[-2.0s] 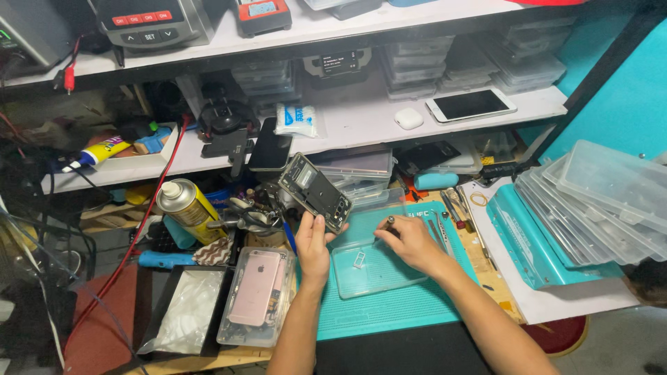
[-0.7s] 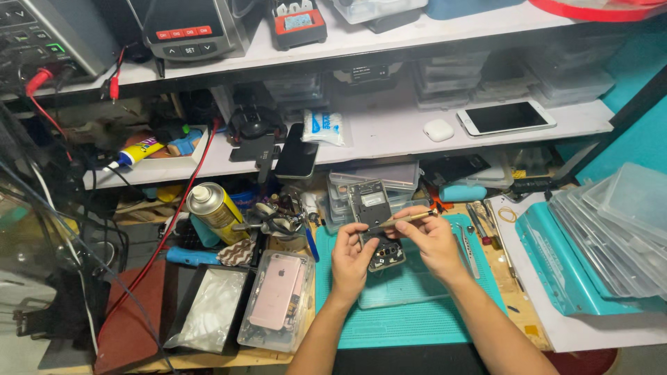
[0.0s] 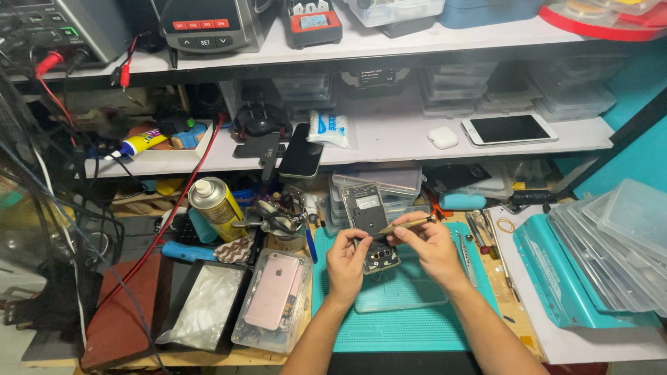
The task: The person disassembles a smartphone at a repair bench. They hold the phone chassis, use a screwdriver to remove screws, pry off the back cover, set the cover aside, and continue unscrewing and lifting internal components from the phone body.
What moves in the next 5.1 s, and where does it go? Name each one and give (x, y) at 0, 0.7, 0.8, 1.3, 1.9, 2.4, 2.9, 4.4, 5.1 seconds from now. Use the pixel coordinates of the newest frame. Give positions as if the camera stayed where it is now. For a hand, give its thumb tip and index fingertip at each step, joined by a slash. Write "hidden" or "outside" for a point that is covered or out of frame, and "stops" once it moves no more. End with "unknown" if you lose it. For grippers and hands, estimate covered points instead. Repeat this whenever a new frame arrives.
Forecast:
opened black smartphone chassis: (371, 225) (370, 224) (371, 223) (371, 222) (373, 223) (369, 222) (367, 209) (365, 214) (362, 214)
gold precision screwdriver: (402, 226) (405, 226) (406, 227) (408, 224) (411, 223) (439, 236) (404, 250) (395, 250) (392, 249)
left hand: (369, 241)/(366, 236) (371, 240)/(368, 237) (372, 240)/(369, 237) (372, 239)/(368, 237) (377, 239)/(368, 225) (372, 242)/(352, 210) (370, 232)/(357, 209) (364, 243)/(354, 216) (364, 245)/(352, 216)
right hand: (399, 231)/(395, 224) (395, 233)/(393, 226) (395, 234)/(393, 228) (392, 232)/(395, 225) (400, 229)/(400, 222) (426, 236)/(431, 226) (395, 250)/(392, 239) (388, 245)/(386, 244) (380, 248)/(382, 242)

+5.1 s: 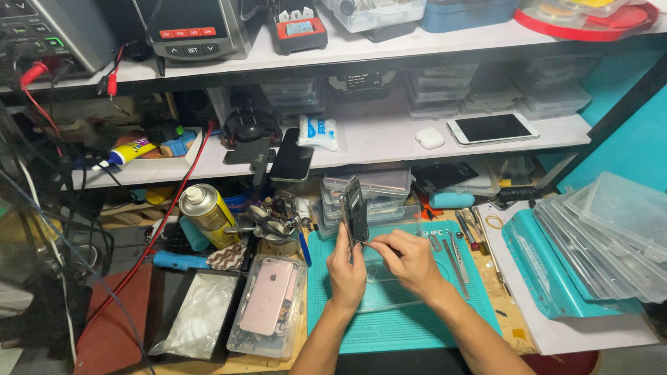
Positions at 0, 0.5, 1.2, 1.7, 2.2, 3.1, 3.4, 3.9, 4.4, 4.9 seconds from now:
opened black smartphone chassis: (354, 215) (359, 215) (357, 214) (350, 215) (348, 214) (338, 216) (334, 219) (347, 230) (360, 244) (344, 235)
gold precision screwdriver: (386, 248) (389, 247) (388, 248) (382, 243) (378, 247) (364, 252) (361, 253) (392, 225) (398, 235) (412, 231)
left hand: (358, 245)/(344, 217) (362, 244)/(349, 216) (361, 241)/(345, 213) (356, 241)/(340, 213) (352, 240)/(337, 214) (342, 245)/(328, 219) (338, 246)/(324, 221) (344, 255)/(343, 228) (349, 245)/(355, 236) (355, 256)/(340, 228)
right hand: (374, 248)/(375, 241) (375, 249)/(377, 240) (371, 246)/(373, 240) (367, 248)/(369, 234) (364, 246)/(365, 239) (353, 253)/(350, 243) (347, 253)/(347, 244) (393, 226)/(388, 216) (372, 242)/(372, 234) (397, 224)/(396, 236)

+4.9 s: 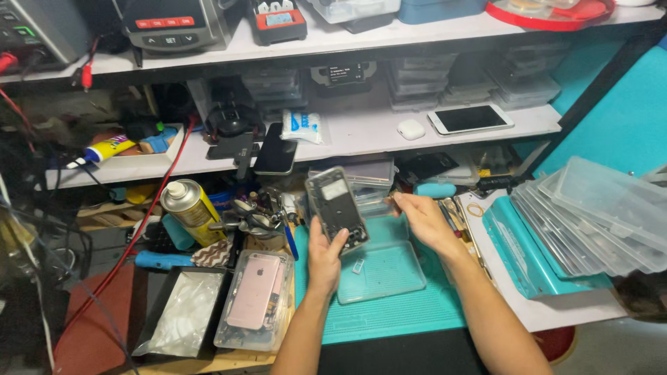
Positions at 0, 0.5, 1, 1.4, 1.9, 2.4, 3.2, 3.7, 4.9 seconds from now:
opened black smartphone chassis: (338, 209) (322, 203) (324, 211) (333, 211) (327, 212) (327, 214) (328, 212) (325, 216) (331, 227)
gold precision screwdriver: (401, 203) (401, 247) (404, 235) (388, 232) (386, 237) (387, 239) (400, 238) (382, 248) (377, 252)
left hand: (349, 228)/(333, 203) (339, 238)/(320, 204) (328, 231)/(308, 205) (358, 236)/(351, 226) (351, 238)/(349, 233) (352, 239)/(350, 234) (343, 236)/(330, 210) (343, 235)/(331, 215) (347, 243)/(342, 240)
right hand: (387, 197)/(386, 210) (398, 256)/(396, 250) (394, 242)/(390, 235) (378, 236)/(372, 228) (373, 241)/(367, 232) (375, 243)/(368, 236) (388, 240)/(381, 229) (368, 246)/(363, 239) (366, 252)/(367, 241)

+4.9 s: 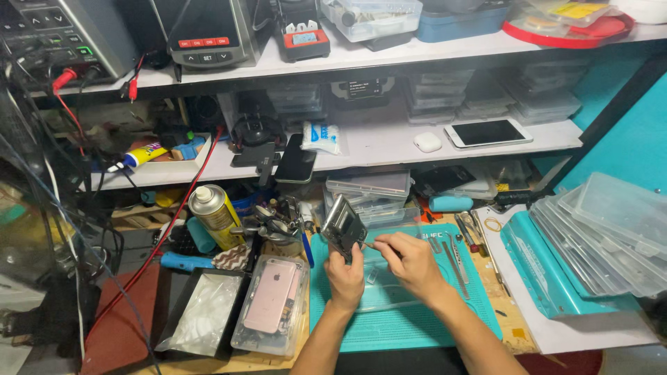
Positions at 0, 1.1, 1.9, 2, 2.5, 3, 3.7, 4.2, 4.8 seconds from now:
opened black smartphone chassis: (344, 226) (344, 223) (319, 227) (323, 231) (381, 244) (385, 233) (358, 241) (378, 260) (374, 263)
gold precision screwdriver: (387, 250) (382, 247) (396, 241) (397, 234) (425, 224) (445, 227) (438, 275) (400, 240) (397, 246)
left hand: (359, 241)/(354, 239) (356, 240)/(354, 234) (347, 234)/(335, 226) (355, 237)/(339, 227) (344, 224)/(367, 215) (384, 236)/(384, 205) (359, 237)/(344, 208) (365, 234)/(374, 222) (361, 238)/(373, 246)
right hand: (377, 250)/(378, 240) (374, 250)/(375, 237) (390, 235)/(382, 230) (389, 236)/(379, 236) (414, 225)/(411, 226) (439, 232)/(435, 232) (432, 280)/(430, 272) (390, 245)/(387, 236) (383, 247)/(382, 239)

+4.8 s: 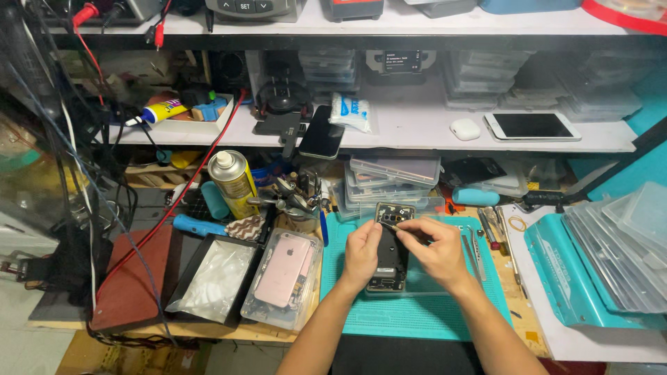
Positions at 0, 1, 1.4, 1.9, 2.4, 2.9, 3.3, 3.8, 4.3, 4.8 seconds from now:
opened black smartphone chassis: (389, 248) (388, 250) (387, 246) (388, 248) (388, 244) (383, 230) (384, 226) (379, 226) (372, 219) (376, 223)
left hand: (379, 222)/(390, 231) (379, 226)/(381, 240) (377, 222)/(383, 234) (381, 225)/(382, 236) (382, 229)/(386, 228) (383, 234)/(378, 215) (384, 234)/(379, 213) (379, 236)/(374, 217) (372, 231)/(365, 212) (374, 234)/(368, 215)
right hand: (400, 234)/(400, 226) (397, 238)/(397, 229) (398, 235)/(398, 226) (402, 236)/(402, 227) (404, 244)/(401, 232) (402, 246)/(402, 238) (403, 243)/(406, 236) (398, 250)/(404, 239) (393, 237)/(395, 228) (395, 244)/(398, 236)

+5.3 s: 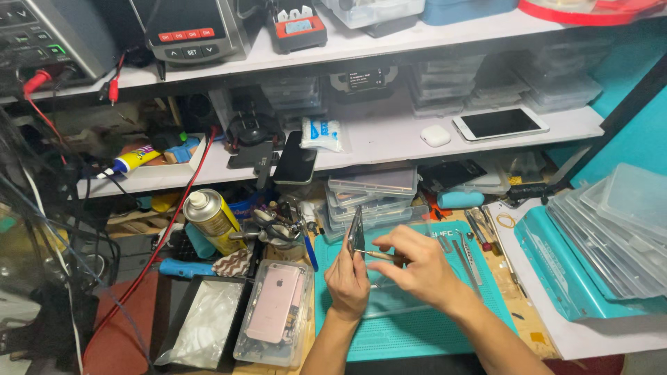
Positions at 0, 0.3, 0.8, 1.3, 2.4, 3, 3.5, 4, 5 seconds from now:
opened black smartphone chassis: (355, 239) (356, 237) (352, 235) (356, 239) (375, 250) (394, 253) (332, 230) (337, 240) (341, 246)
gold precision screwdriver: (388, 257) (387, 255) (385, 249) (390, 255) (422, 231) (435, 236) (441, 263) (429, 261) (421, 272)
left hand: (356, 251)/(347, 231) (357, 249)/(347, 229) (355, 246)/(343, 226) (357, 250)/(346, 226) (354, 239)/(363, 227) (384, 254)/(382, 230) (333, 240)/(322, 220) (336, 248)/(325, 227) (339, 253)/(312, 230)
right hand: (376, 262)/(379, 249) (376, 259)/(380, 248) (373, 249)/(375, 243) (376, 256)/(378, 247) (404, 245)/(403, 237) (417, 242)/(411, 242) (431, 278)/(433, 271) (426, 275)/(428, 269) (417, 277)/(414, 270)

